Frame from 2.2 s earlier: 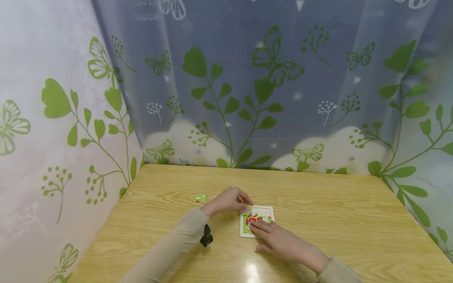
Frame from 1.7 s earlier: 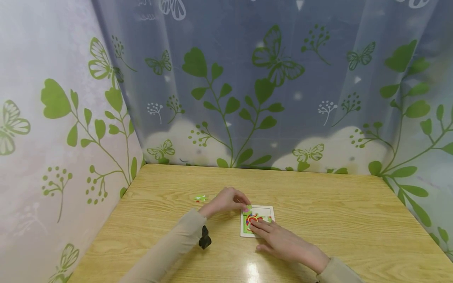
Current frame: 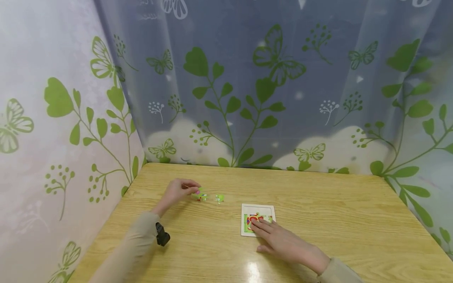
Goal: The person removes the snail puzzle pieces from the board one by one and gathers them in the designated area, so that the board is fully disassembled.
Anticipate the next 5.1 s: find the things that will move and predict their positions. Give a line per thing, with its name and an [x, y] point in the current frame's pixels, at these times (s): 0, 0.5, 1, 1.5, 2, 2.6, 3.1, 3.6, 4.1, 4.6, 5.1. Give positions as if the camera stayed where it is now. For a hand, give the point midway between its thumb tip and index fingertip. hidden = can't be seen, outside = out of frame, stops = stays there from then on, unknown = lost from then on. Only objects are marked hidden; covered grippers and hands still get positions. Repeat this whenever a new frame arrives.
green puzzle piece with pink flower: [197, 193] [187, 194] [185, 196] stops
left hand: [201, 185] [190, 186] [188, 190] [188, 191] [191, 182] [213, 184] [235, 190] [255, 196] [265, 207] [270, 210] [267, 211]

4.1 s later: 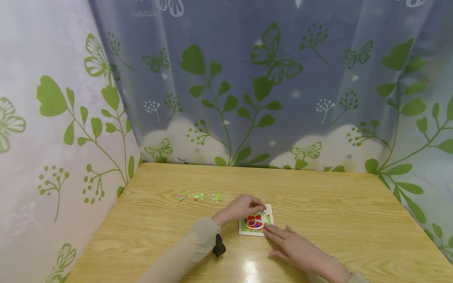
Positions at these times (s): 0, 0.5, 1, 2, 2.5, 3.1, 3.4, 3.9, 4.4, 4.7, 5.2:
white and green snail head puzzle piece: [265, 219] [265, 219] [266, 219] [266, 218] [264, 217] [254, 210] [244, 207] [221, 207] [215, 211] stops
left hand: [263, 205] [267, 209] [265, 210] [267, 211] [265, 209] [254, 202] [245, 198] [225, 198] [217, 203] [218, 204] [220, 208]

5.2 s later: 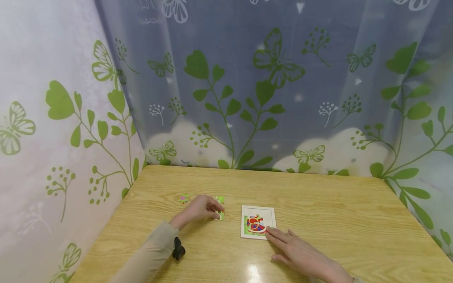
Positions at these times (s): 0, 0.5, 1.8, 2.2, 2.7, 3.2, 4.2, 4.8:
multicolored snail shell center puzzle piece: [258, 220] [258, 220] [258, 220] [258, 220] [258, 221] [258, 220] [258, 219] [248, 217]
left hand: [222, 210] [221, 197] [254, 209] [255, 215] [255, 215] [255, 214] [260, 210] [247, 205]

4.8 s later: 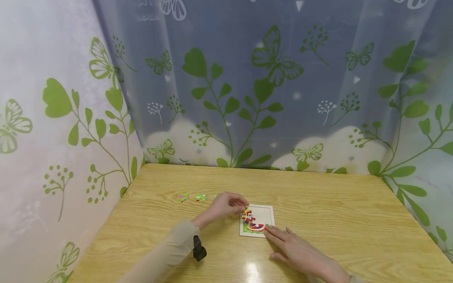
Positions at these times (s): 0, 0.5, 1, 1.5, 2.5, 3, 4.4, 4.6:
multicolored snail shell center puzzle piece: [247, 215] [229, 211] [209, 209] [198, 212] stops
left hand: [246, 204] [229, 200] [210, 197] [200, 199] [204, 193] [218, 191] [252, 215] [251, 215]

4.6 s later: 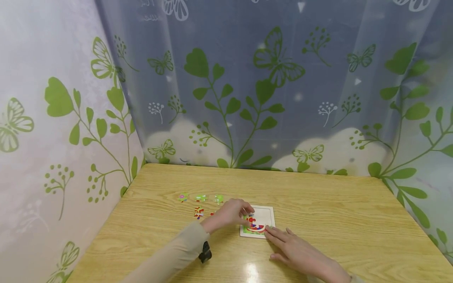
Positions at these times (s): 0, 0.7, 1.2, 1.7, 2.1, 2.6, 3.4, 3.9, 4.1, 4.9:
green and red shell edge puzzle piece: [250, 220] [250, 220] [250, 220] [250, 219] [250, 219] [250, 219] [247, 214] [237, 213] [231, 212] [218, 209]
left hand: [251, 216] [250, 217] [250, 216] [250, 213] [249, 213] [247, 212] [244, 206] [234, 205] [228, 204] [215, 201]

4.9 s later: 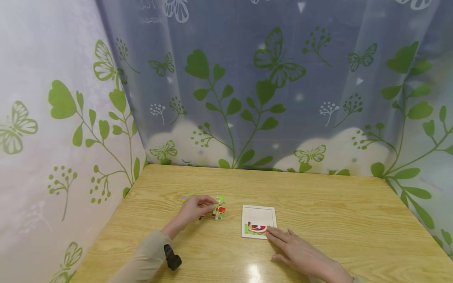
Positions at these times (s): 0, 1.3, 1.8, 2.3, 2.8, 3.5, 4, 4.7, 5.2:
green and red shell edge puzzle piece: [219, 209] [198, 207] [193, 208] [187, 210] [184, 211] stops
left hand: [217, 201] [196, 199] [191, 200] [186, 202] [183, 204] [182, 204] [182, 205] [183, 194] [200, 191]

